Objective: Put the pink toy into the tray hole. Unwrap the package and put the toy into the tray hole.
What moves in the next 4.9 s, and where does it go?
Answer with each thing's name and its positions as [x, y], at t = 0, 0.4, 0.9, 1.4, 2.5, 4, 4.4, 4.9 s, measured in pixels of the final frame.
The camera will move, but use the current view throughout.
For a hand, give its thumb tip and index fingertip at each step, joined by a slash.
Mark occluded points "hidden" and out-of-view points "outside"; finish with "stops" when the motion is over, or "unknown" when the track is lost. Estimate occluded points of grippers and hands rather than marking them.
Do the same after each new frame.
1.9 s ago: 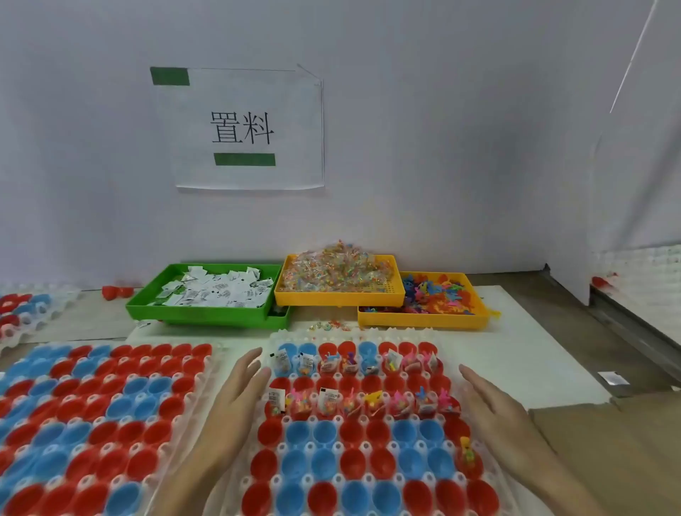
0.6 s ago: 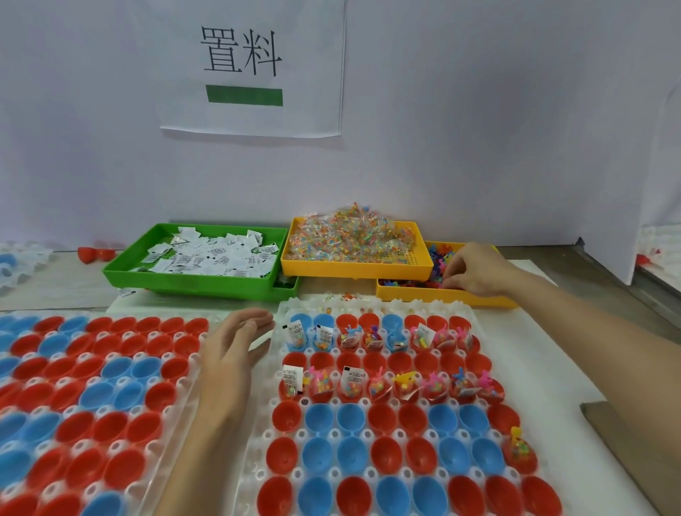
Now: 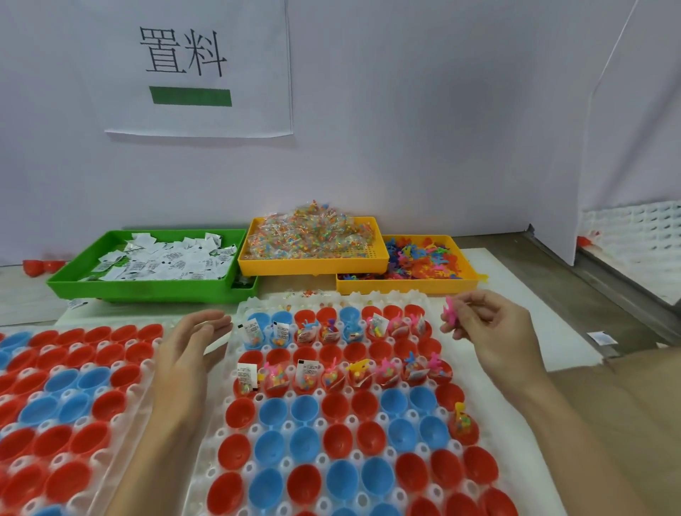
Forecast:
pink toy airplane: [450, 313] [444, 319] [427, 393] [433, 420] stops
right hand: [455, 302]/[448, 302] [448, 316]/[442, 309] [420, 381]/[418, 378] [423, 404]/[423, 410] [466, 403]/[450, 378] [453, 325]/[445, 323] [355, 229]/[354, 231] [333, 248]/[343, 241]

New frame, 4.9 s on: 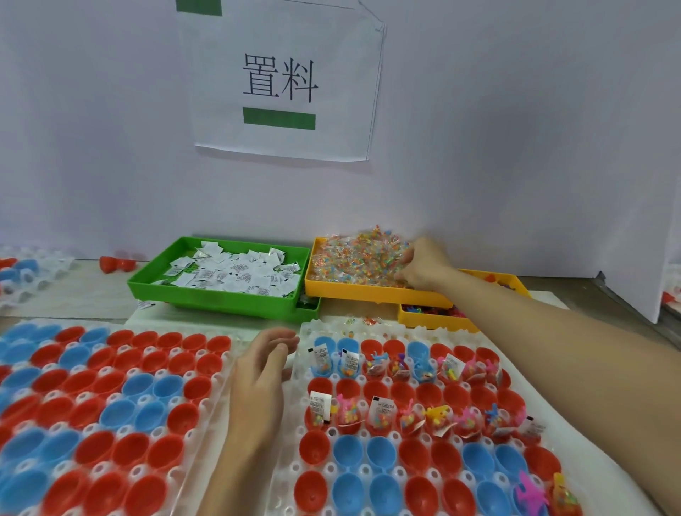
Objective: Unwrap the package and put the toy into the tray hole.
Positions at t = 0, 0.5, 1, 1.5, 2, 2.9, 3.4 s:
clear packet of colorful beads: [404, 261] [472, 270] [564, 452] [471, 373] [466, 397] [477, 405] [470, 410]
left hand: [284, 346]/[302, 336] [276, 345]/[297, 334] [278, 345]/[300, 336] [426, 353]/[436, 345] [457, 405]/[468, 399] [470, 416]/[485, 392] [471, 421]/[472, 389]
right hand: [395, 276]/[405, 269] [471, 268]/[472, 266] [556, 447]/[558, 443] [468, 372]/[464, 358] [460, 400]/[460, 394] [476, 396]/[467, 389] [468, 408]/[464, 396]

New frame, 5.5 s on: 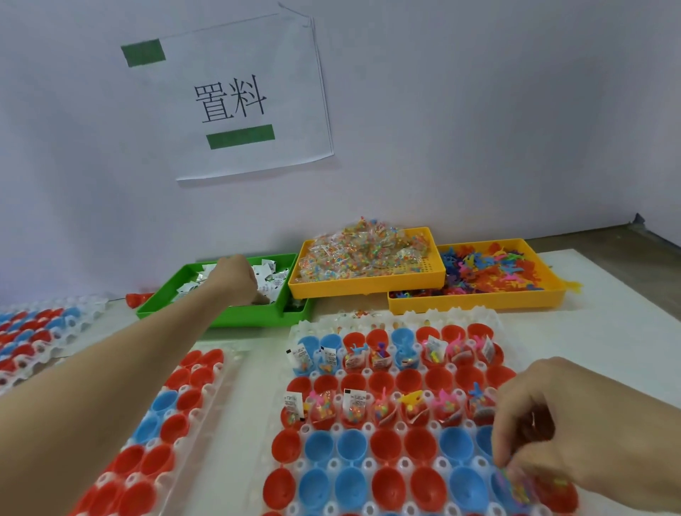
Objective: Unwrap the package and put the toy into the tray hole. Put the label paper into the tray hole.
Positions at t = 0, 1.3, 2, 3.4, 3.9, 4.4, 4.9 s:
white printed label paper: hidden [316, 293] [427, 375] [561, 479] [559, 487] stops
white printed label paper: hidden [311, 294] [409, 366] [517, 494] [518, 497] [517, 496] [513, 495]
left hand: [263, 293]/[250, 297] [301, 286]/[301, 265] [422, 358]/[412, 335] [511, 482]/[540, 451] [510, 483]/[543, 442] [502, 484]/[543, 472] [495, 480]/[543, 476]
right hand: [490, 479]/[492, 470] [461, 367]/[455, 374] [425, 381]/[429, 370] [560, 472]/[558, 454] [546, 470]/[547, 463] [545, 478]/[540, 473] [546, 475]/[542, 470]

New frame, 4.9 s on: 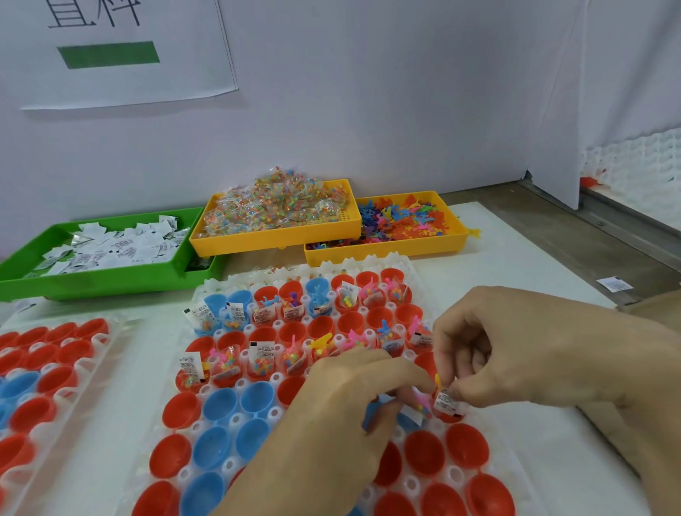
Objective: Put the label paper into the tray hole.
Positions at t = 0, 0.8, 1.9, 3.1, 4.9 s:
left hand: [396, 404]/[436, 391] [415, 419]/[437, 418] [417, 405]/[424, 387] [431, 410]/[435, 385] [423, 410]/[434, 385]
right hand: [440, 391]/[436, 386] [429, 396]/[429, 384] [435, 411]/[442, 387] [449, 397]/[448, 384] unknown

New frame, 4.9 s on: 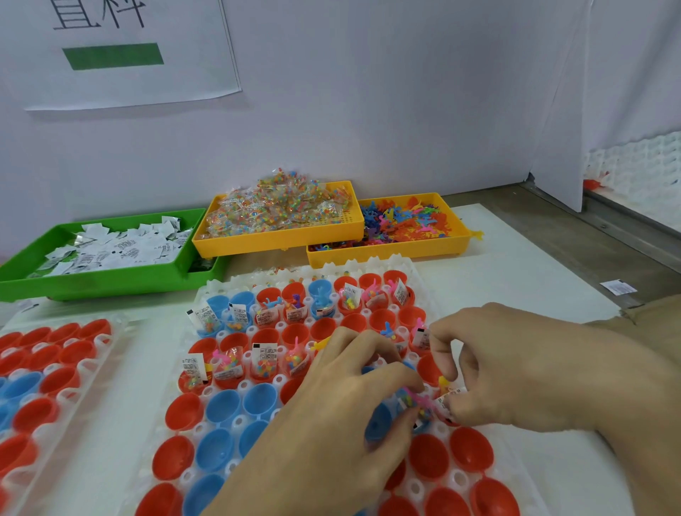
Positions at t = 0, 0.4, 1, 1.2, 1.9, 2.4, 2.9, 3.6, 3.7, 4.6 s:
white printed label paper: [418, 423] [418, 424] [419, 424] [419, 425] [419, 425] [420, 425] [408, 427] [409, 424] [410, 409] [412, 408]
left hand: [427, 413]/[438, 388] [428, 415]/[436, 391] [430, 414]/[437, 388] [429, 414]/[439, 389] [430, 416]/[440, 394] [433, 412]/[445, 386] [407, 385]/[423, 375] [405, 429]/[417, 413] [413, 416]/[419, 405] [377, 364]/[397, 337]

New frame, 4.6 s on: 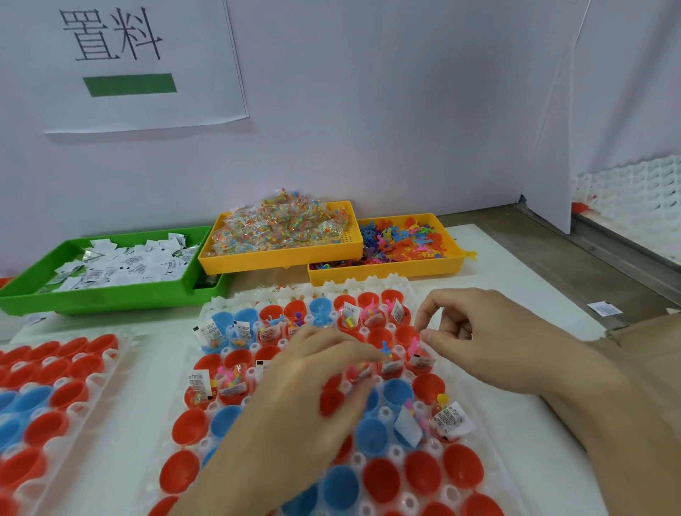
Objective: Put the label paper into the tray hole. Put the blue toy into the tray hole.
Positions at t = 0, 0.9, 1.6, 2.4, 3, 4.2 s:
pink toy animal: hidden [390, 241] [394, 223] [373, 390] [373, 427] [375, 424]
left hand: [374, 383]/[393, 357] [164, 319]/[178, 305] [166, 318]/[186, 306] [169, 322]/[188, 307] [170, 321]/[188, 306] [173, 318]/[192, 307]
right hand: [417, 330]/[416, 335] [388, 232]/[387, 233] [390, 210]/[391, 213] [346, 382]/[345, 379] [342, 421]/[343, 422] [354, 245]/[337, 245]

